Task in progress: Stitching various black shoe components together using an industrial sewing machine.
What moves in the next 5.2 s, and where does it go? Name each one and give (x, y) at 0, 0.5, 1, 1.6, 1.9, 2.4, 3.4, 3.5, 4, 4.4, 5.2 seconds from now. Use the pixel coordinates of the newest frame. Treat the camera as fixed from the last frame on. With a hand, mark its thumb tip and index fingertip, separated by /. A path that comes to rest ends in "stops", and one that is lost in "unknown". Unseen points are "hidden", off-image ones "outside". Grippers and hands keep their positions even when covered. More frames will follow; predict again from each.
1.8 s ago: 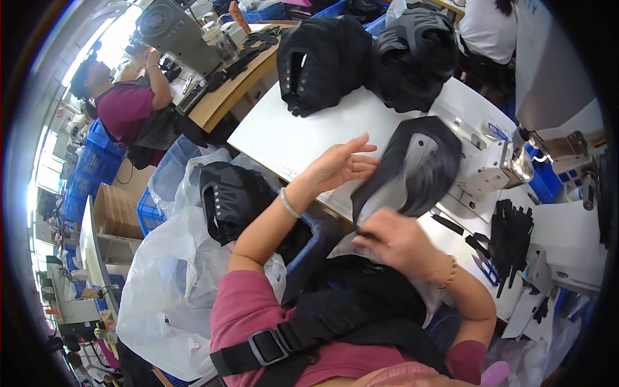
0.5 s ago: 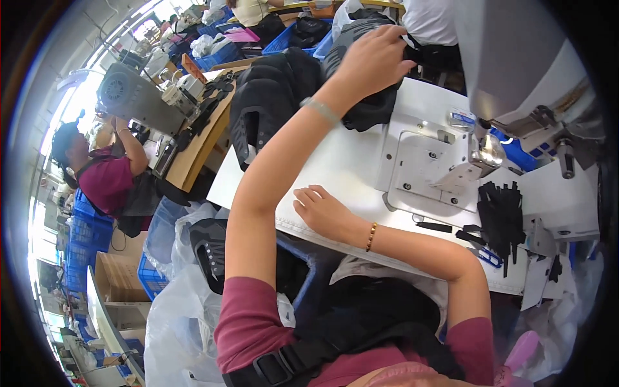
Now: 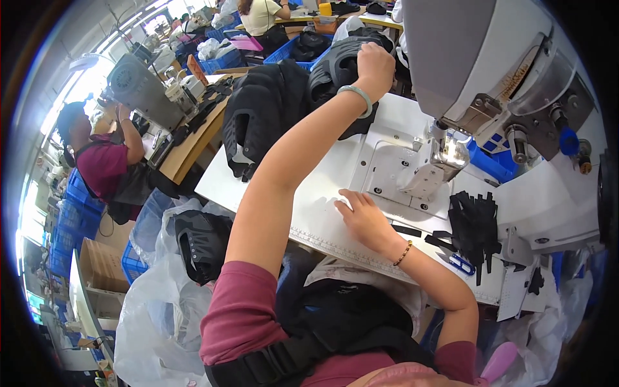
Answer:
black shoe upper: (343, 60) (322, 138) (408, 179) (427, 164) (431, 166) (424, 166) (410, 169) stops
short black webbing strip: (407, 231) (407, 231) (407, 231) (407, 231) (407, 231) (407, 231) (424, 218) (428, 218) (435, 230) (430, 229) (426, 220)
left hand: (385, 63)/(379, 55) (299, 150)/(305, 143) (405, 155)/(399, 160) (427, 135)/(420, 147) (428, 139)/(425, 148) (416, 142)/(411, 134) (415, 233)/(412, 232) (415, 230)/(415, 224) (427, 234)/(431, 223) (423, 226)/(426, 218) (416, 220)/(412, 217)
right hand: (348, 216)/(339, 203) (343, 209)/(343, 180) (418, 184)/(410, 195) (436, 172)/(432, 179) (435, 176)/(432, 178) (442, 193)/(437, 195) (425, 227)/(425, 223) (429, 228)/(428, 228) (435, 232)/(441, 228) (435, 230)/(438, 225) (423, 233)/(432, 216)

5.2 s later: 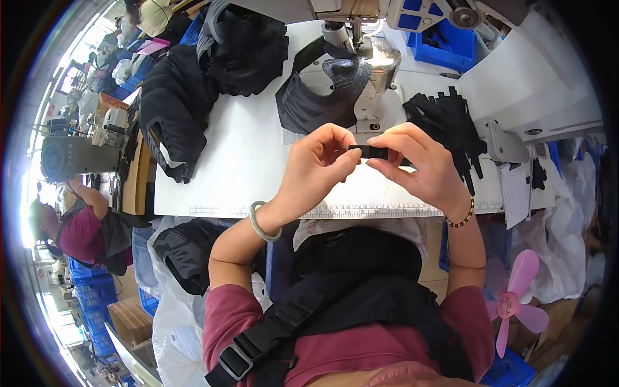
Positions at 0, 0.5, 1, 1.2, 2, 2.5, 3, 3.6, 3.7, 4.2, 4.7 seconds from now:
black shoe upper: (322, 95) (322, 95) (336, 103) (333, 99) (330, 100) (323, 107) (326, 103) (287, 117) (258, 138) (225, 162) (233, 171)
short black webbing strip: (368, 152) (333, 82) (349, 67) (348, 64) (356, 63) (347, 68) hidden hidden hidden hidden hidden
left hand: (358, 154)/(353, 152) (320, 88)/(323, 91) (337, 65)/(334, 75) (335, 64)/(334, 73) (343, 65)/(336, 76) (340, 64)/(335, 71) (337, 48)/(339, 59) (299, 105)/(304, 99) (276, 139)/(282, 121) (253, 137)/(250, 102) (266, 147)/(262, 115)
right hand: (373, 167)/(375, 143) (370, 111)/(385, 106) (365, 92)/(382, 99) (362, 98)/(368, 75) (362, 96)/(363, 72) (358, 99)/(360, 74) (362, 88)/(384, 84) (318, 150)/(325, 124) (310, 157)/(294, 100) (289, 159)/(274, 152) (308, 183)/(289, 178)

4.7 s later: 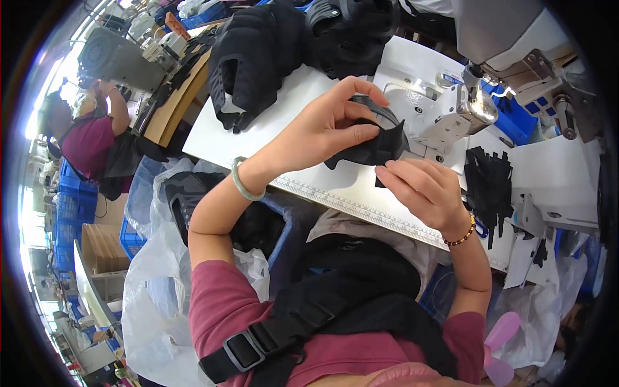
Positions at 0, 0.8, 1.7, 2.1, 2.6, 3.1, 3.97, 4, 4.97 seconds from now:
black shoe upper: (372, 140) (310, 124) (331, 124) (271, 113) (235, 72) (248, 57) stops
black shoe upper: hidden hidden (350, 9) (350, 9) (350, 9) (350, 9) outside outside (274, 75)
left hand: (374, 134)/(381, 103) (337, 155)/(342, 161) (326, 141)/(355, 157) (242, 102)/(253, 95) (209, 72)/(213, 68) (225, 33)/(220, 24) outside outside (246, 87)/(255, 72)
right hand: (391, 182)/(385, 171) (354, 152)/(353, 143) (386, 155)/(378, 144) (312, 195)/(300, 185) (246, 136)/(246, 132) (264, 148)/(264, 141) (365, 172)/(354, 161) (374, 170)/(364, 159) (394, 5)/(404, 18)

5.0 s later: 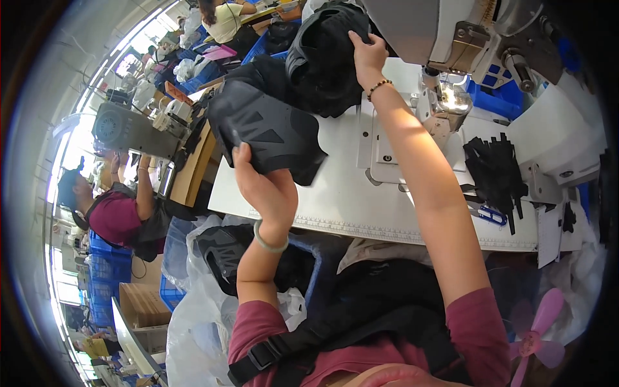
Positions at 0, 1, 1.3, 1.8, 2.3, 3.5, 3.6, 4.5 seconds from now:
black shoe upper: (266, 131) (413, 128) (419, 121) (421, 124) (423, 128) (405, 124) stops
left hand: (245, 146)/(249, 132) (411, 101)/(405, 112) (420, 87)/(422, 94) (420, 87)/(420, 101) (418, 89)/(421, 91) (300, 47)/(305, 38) (296, 45)/(298, 30) (447, 199)/(444, 184)
right hand: (354, 29)/(368, 38) (429, 134)/(423, 142) (438, 121)/(435, 130) (439, 124)/(436, 133) (441, 131)/(437, 133) (422, 218)/(421, 214) (427, 226)/(428, 223) (471, 208)/(476, 203)

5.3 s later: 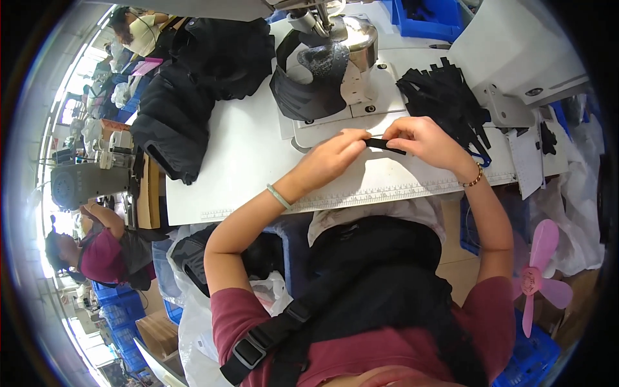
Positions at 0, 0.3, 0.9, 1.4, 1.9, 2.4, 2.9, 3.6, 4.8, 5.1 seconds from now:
short black webbing strip: (379, 143) (383, 145) (374, 145) (382, 140) (369, 132) (359, 129) (353, 118) (309, 51) (330, 50) (330, 49)
short black webbing strip: (392, 148) (387, 149) (385, 161) (368, 145) stops
left hand: (355, 153)/(363, 143) (352, 149)/(346, 130) (365, 139)/(368, 148) (363, 134)/(369, 122) (362, 130)/(360, 119) (352, 123)/(350, 119) (346, 119)/(344, 118) (290, 56)/(292, 60) (317, 50)/(316, 63) (318, 52)/(315, 65)
right hand: (392, 141)/(389, 133) (393, 141)/(394, 142) (393, 151)/(391, 143) (385, 146)/(384, 137) (377, 127)/(377, 116) (361, 124)/(363, 110) (364, 133)/(359, 109) (344, 78)/(356, 83) (341, 84)/(339, 57) (341, 84)/(339, 57)

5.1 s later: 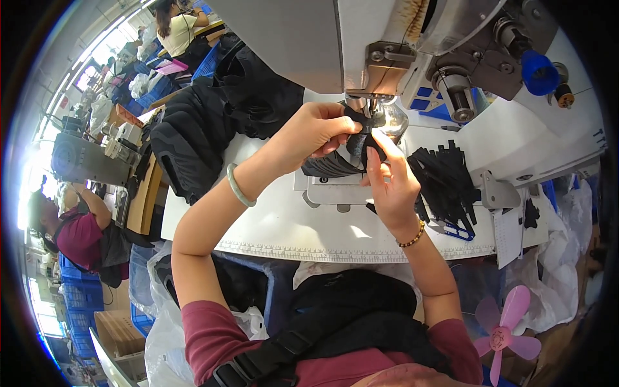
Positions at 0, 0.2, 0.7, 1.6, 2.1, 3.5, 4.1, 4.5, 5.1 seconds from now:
black shoe upper: (343, 155) (341, 156) (342, 158) (301, 174) (273, 194) (178, 180) (166, 153) stops
black shoe upper: hidden hidden hidden hidden hidden (267, 60) (267, 60) (270, 48) (223, 56)
left hand: (356, 125)/(350, 135) (356, 123)/(352, 128) (350, 110)/(355, 113) (304, 173)/(310, 157) (287, 181)/(295, 146) (158, 187)/(159, 180) (170, 106)/(166, 103) (274, 60)/(254, 46) (203, 61)/(212, 60)
right hand: (366, 158)/(372, 135) (367, 161)/(373, 139) (371, 149)/(385, 137) (324, 203)/(344, 173) (317, 186)/(310, 179) (218, 236)/(210, 227) (228, 236)/(224, 229) (296, 236)/(285, 227) (299, 207)/(296, 180)

